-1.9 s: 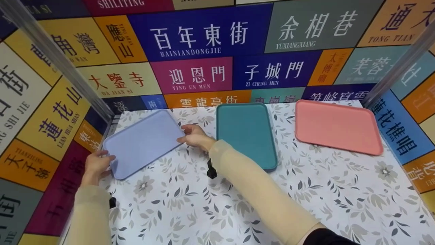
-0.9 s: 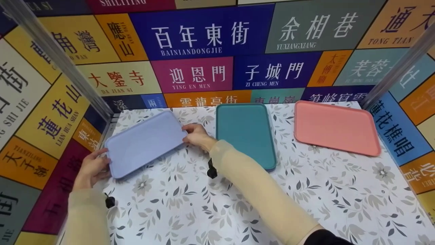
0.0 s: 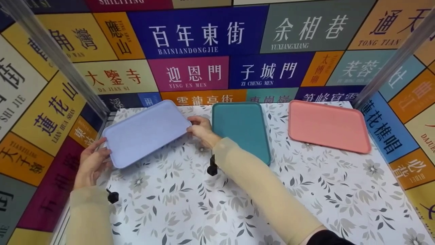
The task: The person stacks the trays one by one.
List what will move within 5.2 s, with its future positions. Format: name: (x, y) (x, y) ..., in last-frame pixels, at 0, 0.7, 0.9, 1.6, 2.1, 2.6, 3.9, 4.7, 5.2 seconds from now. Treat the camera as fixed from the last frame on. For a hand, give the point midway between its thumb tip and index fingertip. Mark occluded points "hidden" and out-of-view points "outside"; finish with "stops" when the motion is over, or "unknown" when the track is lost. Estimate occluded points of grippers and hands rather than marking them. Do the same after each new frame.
lavender tray: (148, 133) (154, 127) (156, 127) (163, 128) (161, 135) (164, 142) (202, 132) (233, 128) (241, 131)
left hand: (115, 142) (123, 139) (125, 139) (132, 140) (131, 136) (141, 136) (178, 129) (210, 124) (219, 127)
right hand: (191, 122) (186, 126) (183, 129) (188, 129) (194, 130) (198, 132) (233, 122) (263, 120) (270, 124)

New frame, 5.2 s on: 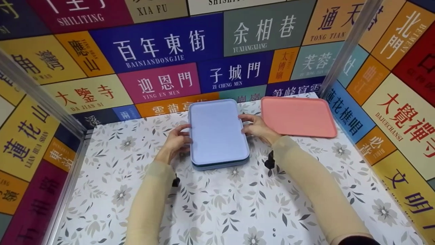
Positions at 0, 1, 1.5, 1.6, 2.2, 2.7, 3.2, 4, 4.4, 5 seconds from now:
left hand: (196, 131) (195, 134) (203, 126) (208, 124) (246, 118) (265, 118) (269, 119) (264, 117) (263, 114) (260, 110)
right hand: (244, 122) (244, 124) (257, 121) (262, 119) (296, 112) (325, 116) (332, 118) (333, 121) (335, 117) (341, 108)

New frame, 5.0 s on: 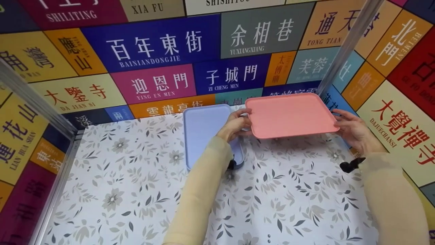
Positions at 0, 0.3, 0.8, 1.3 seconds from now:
pink tray: (291, 116) (288, 110) (284, 109) hidden
right hand: (336, 114) (336, 110) (316, 120) unknown

